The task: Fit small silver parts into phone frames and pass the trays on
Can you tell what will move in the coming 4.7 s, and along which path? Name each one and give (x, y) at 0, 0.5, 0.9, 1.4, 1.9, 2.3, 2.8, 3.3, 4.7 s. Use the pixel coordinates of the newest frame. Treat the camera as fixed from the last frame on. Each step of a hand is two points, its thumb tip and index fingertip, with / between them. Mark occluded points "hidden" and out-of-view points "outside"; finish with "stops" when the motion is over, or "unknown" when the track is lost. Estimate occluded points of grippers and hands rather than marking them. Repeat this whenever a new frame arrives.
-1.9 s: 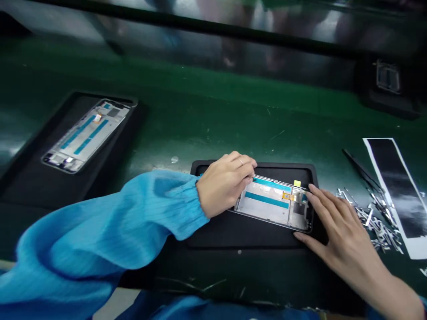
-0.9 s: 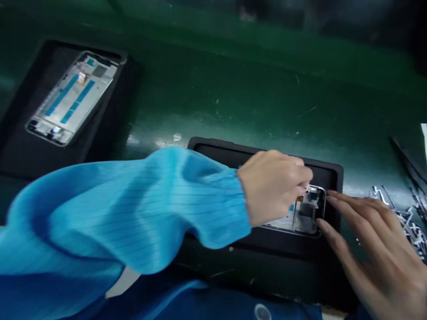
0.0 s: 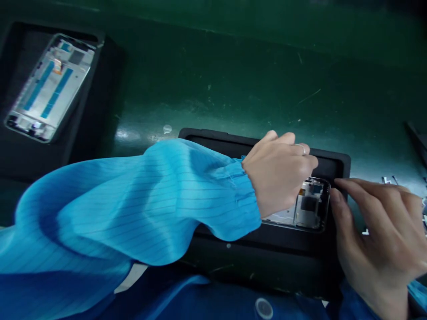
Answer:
small silver flex part: (315, 189) (314, 187) (314, 188) (313, 188) (311, 190) hidden hidden hidden (305, 187)
left hand: (300, 176)/(300, 179) (308, 173)/(303, 177) (311, 173)/(303, 178) (312, 173)/(302, 180) (306, 174)/(302, 180) (306, 173)/(300, 180) (306, 174)/(299, 181) (304, 175)/(300, 183) (296, 172)/(295, 180)
right hand: (329, 202)/(330, 186) (313, 214)/(308, 202) (310, 215)/(305, 202) (308, 213)/(306, 204) (308, 213)/(307, 202) (307, 214)/(306, 206) (306, 211)/(303, 201) (308, 212)/(305, 199) (310, 208)/(300, 191)

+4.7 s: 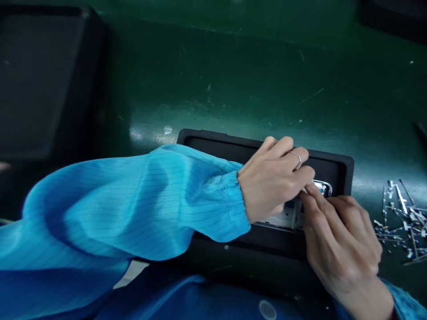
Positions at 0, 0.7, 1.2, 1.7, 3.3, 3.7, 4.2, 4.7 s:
black tray with phone frame: (264, 195) (264, 195) (241, 185) (61, 100) hidden (67, 105) stops
black tray with phone frame: (397, 16) (397, 16) (397, 16) (397, 16) (246, 198) (267, 197) stops
small silver flex part: (305, 190) (297, 179) hidden hidden hidden hidden hidden hidden
left hand: (295, 175)/(295, 183) (290, 171)/(293, 161) (187, 122)/(196, 118) (9, 27)/outside (219, 136)/(229, 124) outside outside outside

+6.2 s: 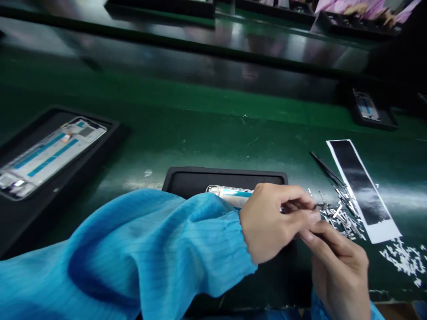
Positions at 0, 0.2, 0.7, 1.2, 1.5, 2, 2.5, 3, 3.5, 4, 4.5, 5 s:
small silver flex part: (316, 216) (304, 178) (275, 201) hidden hidden hidden hidden hidden hidden (268, 197) (264, 194) (257, 196)
left hand: (317, 214)/(320, 220) (296, 185)/(301, 191) (269, 191)/(266, 198) (265, 190)/(265, 195) (266, 190)/(268, 196) (264, 189)/(266, 196) (266, 190)/(267, 196) (265, 190)/(267, 196) (273, 188)/(270, 195) (261, 187)/(258, 196) (256, 188)/(255, 193) (256, 188)/(254, 185)
right hand: (302, 237)/(298, 231) (290, 223)/(288, 216) (279, 216)/(274, 208) (273, 217)/(268, 210) (272, 219)/(267, 214) (273, 217)/(268, 212) (271, 216)/(268, 212) (273, 216)/(269, 212) (273, 216)/(269, 218) (274, 215)/(267, 205) (271, 215)/(264, 202) (265, 220)/(255, 204)

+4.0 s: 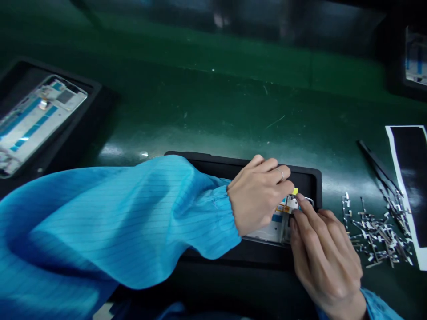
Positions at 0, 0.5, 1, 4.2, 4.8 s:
black tray with phone frame: (410, 60) (410, 60) (410, 60) (213, 215) (247, 221)
small silver flex part: (293, 203) (288, 196) (278, 197) hidden hidden
left hand: (286, 189)/(280, 198) (277, 187)/(275, 193) (277, 186)/(275, 183) (193, 143)/(199, 140) (358, 230)/(356, 210)
right hand: (298, 226)/(291, 213) (294, 224)/(287, 208) (286, 230)/(274, 208) (347, 249)/(348, 234) (380, 236)/(379, 232)

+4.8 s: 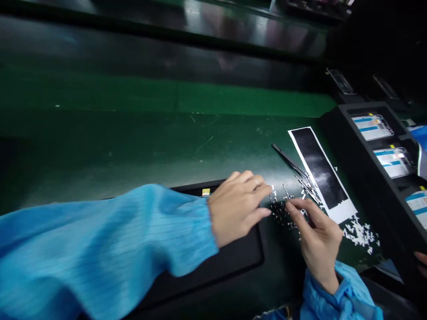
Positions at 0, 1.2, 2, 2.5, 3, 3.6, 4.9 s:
small silver flex part: (284, 202) (294, 205) (217, 192) (208, 209) (204, 205) hidden hidden
left hand: (270, 211)/(271, 196) (293, 212)/(294, 217) (210, 190)/(215, 197) (203, 193)/(202, 200) (198, 191)/(197, 201) (195, 193)/(196, 203) (193, 199)/(196, 204)
right hand: (289, 211)/(287, 208) (301, 211)/(299, 210) unknown

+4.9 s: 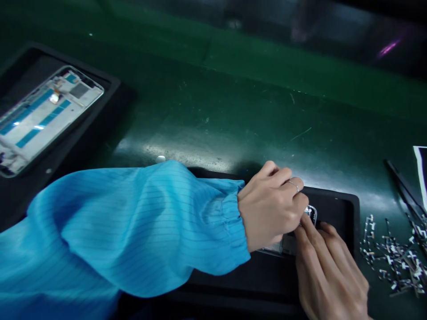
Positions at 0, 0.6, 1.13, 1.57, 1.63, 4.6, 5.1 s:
black tray with phone frame: hidden hidden hidden hidden hidden outside (400, 47)
left hand: (287, 203)/(288, 210) (304, 204)/(294, 212) (287, 195)/(280, 208) (284, 195)/(278, 206) (281, 194)/(278, 205) (416, 94)/(393, 82) outside/(319, 6)
right hand: (309, 254)/(292, 225) (310, 252)/(294, 228) (308, 249)/(294, 222) (305, 248)/(290, 218) (304, 247)/(289, 218) outside (418, 251)/(412, 245)

